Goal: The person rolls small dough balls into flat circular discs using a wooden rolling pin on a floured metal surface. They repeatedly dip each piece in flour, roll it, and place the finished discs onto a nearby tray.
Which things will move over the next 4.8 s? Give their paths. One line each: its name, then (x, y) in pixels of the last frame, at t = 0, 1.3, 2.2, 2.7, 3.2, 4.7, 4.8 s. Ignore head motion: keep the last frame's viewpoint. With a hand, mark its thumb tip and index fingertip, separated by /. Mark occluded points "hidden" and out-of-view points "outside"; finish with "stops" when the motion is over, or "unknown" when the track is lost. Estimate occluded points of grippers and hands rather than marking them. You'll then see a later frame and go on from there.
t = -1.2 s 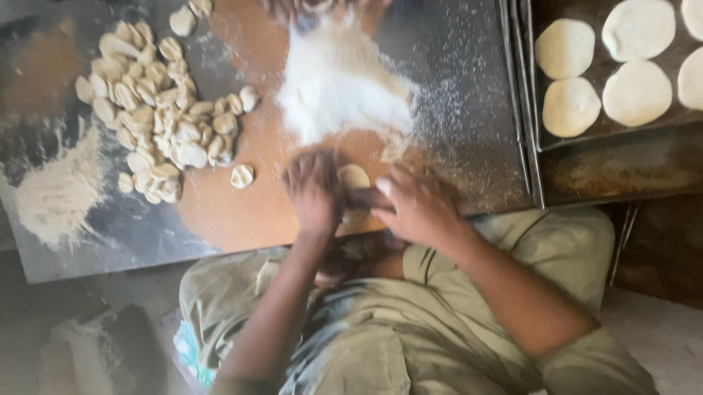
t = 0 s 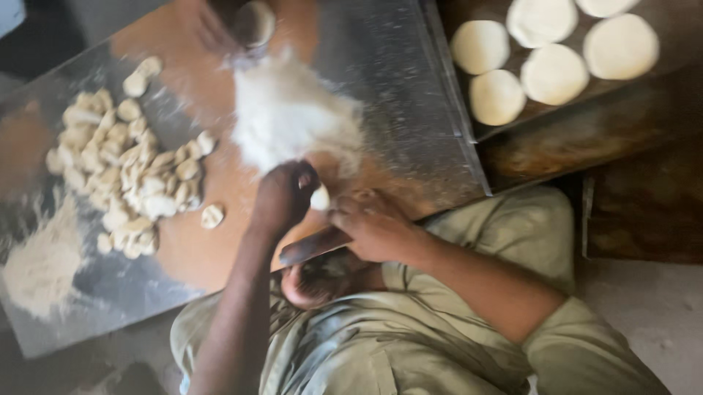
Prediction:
wooden rolling pin: (327, 239) (330, 215) (339, 237) (333, 210) (332, 240) (334, 213) (329, 236)
small dough piece: (212, 216) (218, 206) (320, 209) (316, 199) (324, 140) hidden hidden
small dough piece: hidden hidden hidden hidden hidden (227, 223) (300, 206)
left hand: (317, 178)/(315, 176) (227, 199)/(225, 194) (325, 227)/(303, 189) (291, 178)/(272, 155) (340, 141)/(338, 137) (232, 209)/(235, 198) (276, 190)/(280, 174)
right hand: (342, 241)/(333, 220) (351, 224)/(339, 199) (350, 247)/(345, 219) (340, 221)/(344, 192) (355, 234)/(336, 213) (356, 217)/(345, 196) (359, 233)/(342, 213)

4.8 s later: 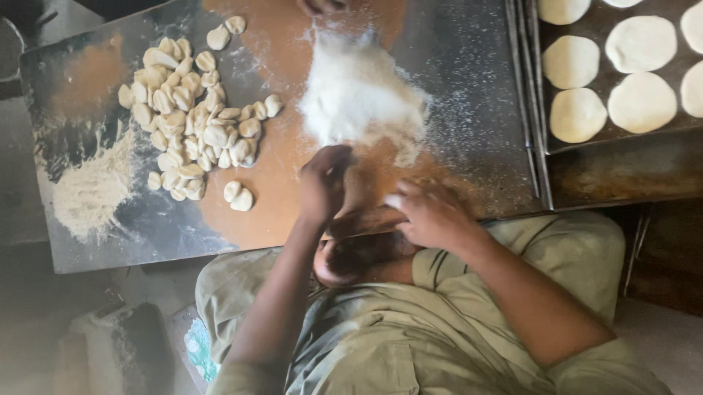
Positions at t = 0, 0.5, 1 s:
wooden rolling pin: (373, 221) (379, 229) (375, 187)
small dough piece: (351, 187) (357, 192) (363, 197)
left hand: (332, 167)/(339, 151) (379, 184)/(371, 149) (347, 149)/(320, 117)
right hand: (403, 224)/(391, 201) (405, 234)/(388, 210) (383, 200)/(389, 176)

